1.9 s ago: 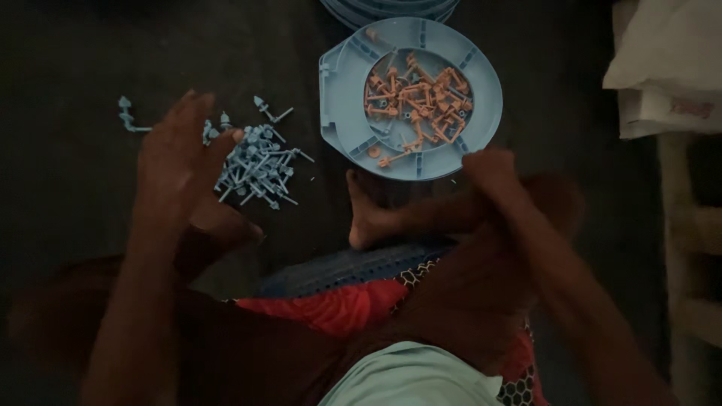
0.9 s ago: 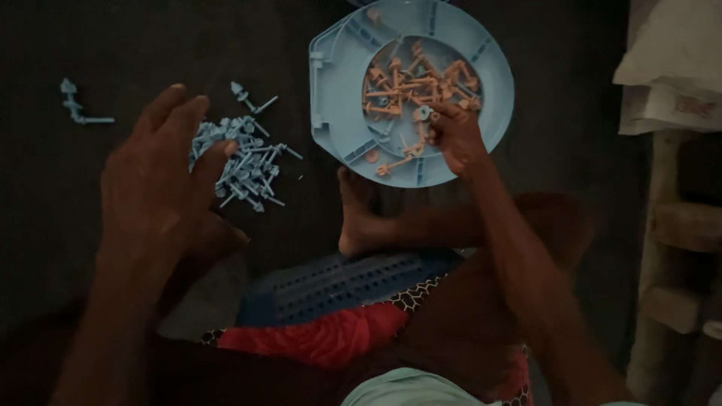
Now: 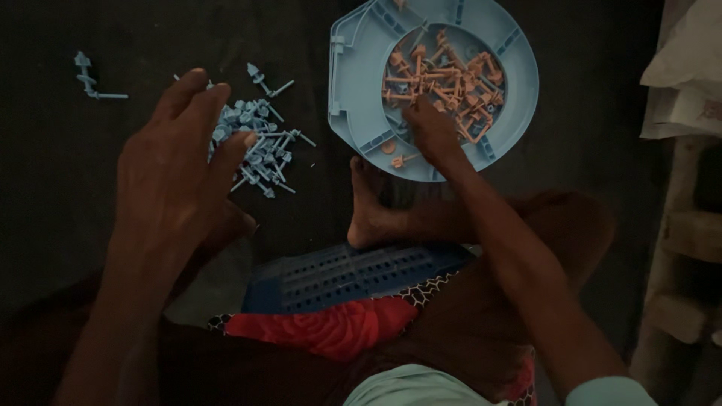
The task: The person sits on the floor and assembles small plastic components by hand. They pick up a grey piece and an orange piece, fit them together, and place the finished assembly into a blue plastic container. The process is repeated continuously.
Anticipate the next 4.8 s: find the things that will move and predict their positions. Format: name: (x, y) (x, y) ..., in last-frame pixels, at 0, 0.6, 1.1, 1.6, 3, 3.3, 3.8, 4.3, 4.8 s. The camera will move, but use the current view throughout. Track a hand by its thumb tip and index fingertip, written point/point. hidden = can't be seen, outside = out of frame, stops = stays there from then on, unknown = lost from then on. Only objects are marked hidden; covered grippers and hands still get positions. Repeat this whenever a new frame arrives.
blue L-shaped plastic bolt: (397, 123) (412, 117) (324, 220) (318, 178) (324, 159) (318, 159) (317, 156) (331, 165) (392, 243)
left hand: (245, 135)/(216, 89) (300, 174)/(287, 121) (329, 211)/(336, 190) (318, 174)/(316, 159) (324, 172)/(313, 166) (319, 175)/(308, 167) (319, 179)/(310, 165) (328, 185)/(321, 176) (402, 316)/(398, 305)
right hand: (413, 121)/(409, 116) (422, 126)/(422, 119) (365, 191)/(357, 185) (444, 135)/(443, 129) (426, 135)/(431, 131) (420, 141)/(423, 131) (420, 143)/(416, 128) (423, 129)/(433, 127) (437, 221)/(431, 219)

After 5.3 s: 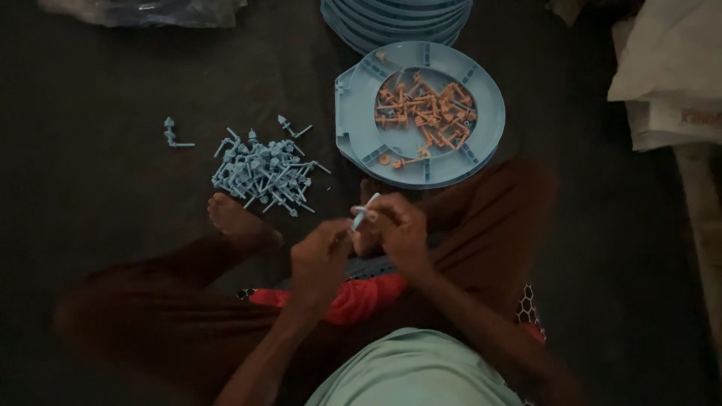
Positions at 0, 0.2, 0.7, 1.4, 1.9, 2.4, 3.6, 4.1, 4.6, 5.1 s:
blue L-shaped plastic bolt: (361, 217) (351, 208) (334, 214) (352, 219) (353, 221) (349, 218) (341, 220) hidden hidden hidden
blue plastic cone nut: (395, 206) (391, 207) (380, 209) (378, 210) (376, 211) (368, 211) (358, 213) hidden hidden hidden
blue plastic washer: (359, 210) (339, 215) (354, 213) (373, 210) (372, 212) (365, 212) (353, 214) hidden hidden hidden
left hand: (351, 234)/(346, 217) (339, 222)/(328, 194) (313, 215)/(321, 218) (343, 225)/(336, 222) (340, 226)/(341, 220) (335, 223)/(337, 221) (329, 222)/(330, 219) (238, 146)/(209, 132) (248, 80)/(239, 68) (254, 79)/(245, 69)
right hand: (372, 209)/(369, 204) (365, 229)/(354, 217) (391, 195)/(381, 194) (382, 208)/(378, 201) (379, 216)/(375, 212) (412, 234)/(379, 190) (431, 191)/(402, 158) (503, 156)/(484, 148) (383, 133)/(386, 128) (381, 136)/(378, 135)

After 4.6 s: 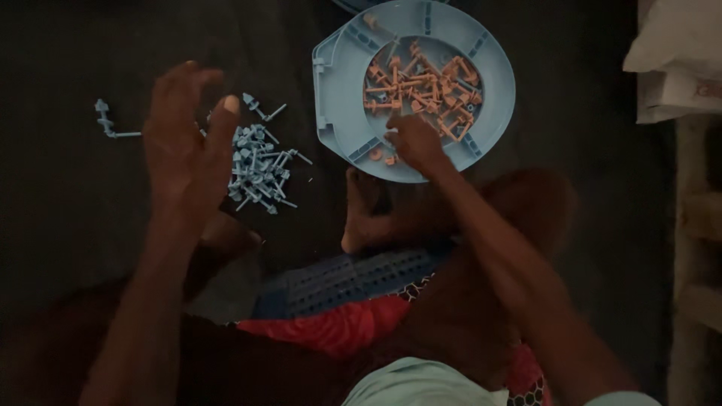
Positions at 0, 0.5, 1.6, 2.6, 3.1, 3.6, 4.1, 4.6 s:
left hand: (227, 100)/(215, 80) (235, 98)/(223, 80) (239, 101)/(227, 84) (245, 104)/(233, 85) (246, 104)/(232, 84) (241, 114)/(229, 94) (247, 110)/(230, 88) (246, 117)/(231, 96)
right hand: (390, 137)/(393, 130) (385, 137)/(382, 135) (433, 142)/(436, 143) (449, 121)/(448, 115) (433, 127)/(431, 104) (444, 125)/(438, 104) (456, 122)/(453, 104) (428, 132)/(434, 126)

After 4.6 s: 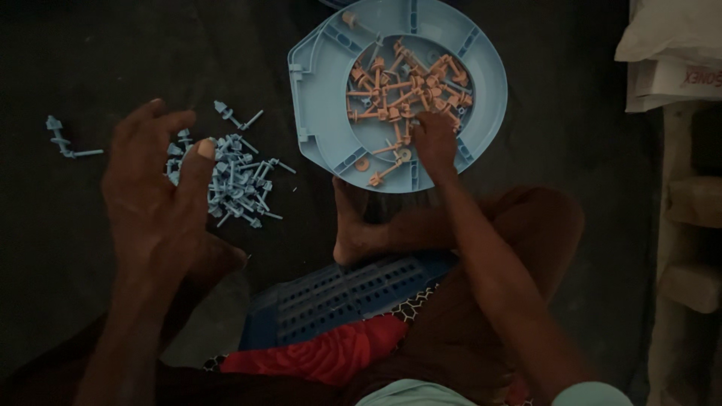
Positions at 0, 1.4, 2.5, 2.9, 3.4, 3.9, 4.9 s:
left hand: (203, 145)/(185, 120) (202, 148)/(187, 122) (219, 152)/(203, 128) (219, 151)/(205, 129) (224, 150)/(211, 129) (227, 147)/(214, 125) (233, 146)/(217, 122)
right hand: (414, 128)/(420, 121) (394, 122)/(394, 117) (393, 112)/(396, 111) (376, 134)/(378, 127) (383, 139)/(381, 129) (393, 109)/(393, 97) (398, 109)/(397, 104)

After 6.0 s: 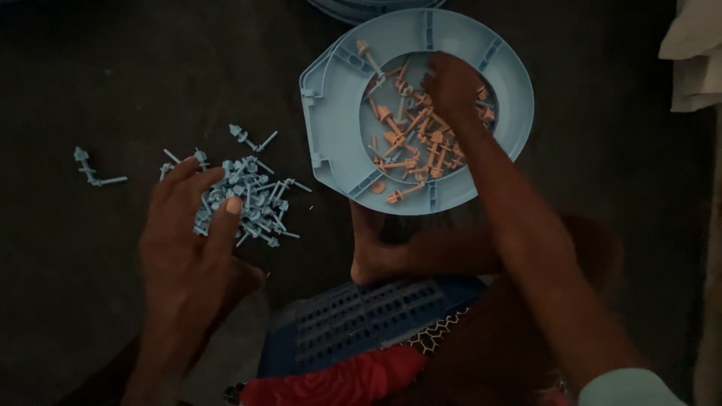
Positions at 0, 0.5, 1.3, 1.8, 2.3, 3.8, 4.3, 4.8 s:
blue L-shaped plastic bolt: hidden hidden hidden (419, 247) (381, 394) (307, 349) (311, 368) (350, 393)
blue plastic cone nut: hidden hidden hidden hidden hidden hidden (399, 341) (399, 311)
blue plastic washer: hidden hidden hidden hidden (395, 299) hidden (391, 319) (386, 292)
left hand: (231, 201)/(215, 176) (224, 222)/(208, 192) (225, 232)/(207, 200) (342, 303)/(368, 280) (353, 390)/(341, 367) (308, 343)/(311, 325) (287, 350)/(301, 347) (340, 363)/(334, 349)
right hand: (427, 77)/(436, 70) (413, 141)/(407, 131) (375, 167)/(378, 162) (418, 202)/(416, 207) (397, 306)/(382, 288) (381, 327)/(358, 309) (405, 305)/(386, 304) (399, 282)/(379, 283)

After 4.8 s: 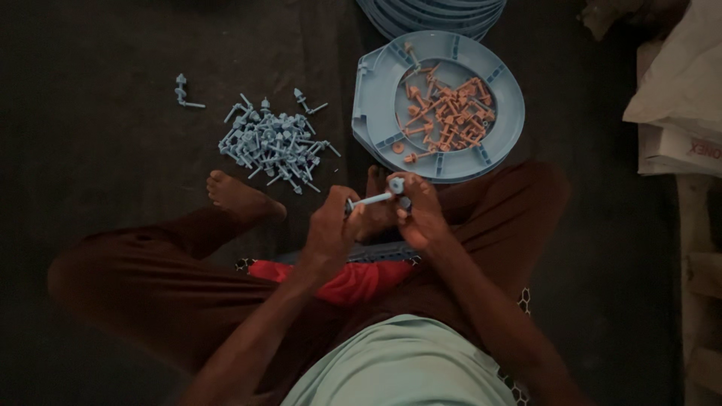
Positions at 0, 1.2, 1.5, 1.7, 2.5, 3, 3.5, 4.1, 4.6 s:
blue L-shaped plastic bolt: (369, 201) (356, 199) (357, 202) (356, 199) (355, 201) (355, 201) (350, 204) (349, 204) (311, 190)
blue plastic cone nut: (404, 203) (379, 193) (380, 197) (379, 194) (375, 200) (372, 199) (367, 202) (367, 201) (323, 183)
blue plastic washer: (397, 185) (374, 194) (375, 198) (373, 195) (371, 199) (368, 200) (362, 202) (362, 202) (320, 185)
left hand: (359, 204)/(355, 201) (343, 199)/(344, 202) (344, 201)/(344, 202) (344, 200)/(342, 203) (344, 199)/(343, 203) (344, 198)/(342, 202) (339, 201)/(338, 206) (339, 200)/(340, 205) (306, 190)/(310, 193)
right hand: (409, 175)/(393, 180) (392, 195)/(388, 186) (404, 179)/(384, 192) (414, 202)/(391, 185) (382, 204)/(377, 190) (404, 209)/(378, 187) (396, 204)/(373, 183) (414, 174)/(386, 174) (437, 162)/(423, 165)

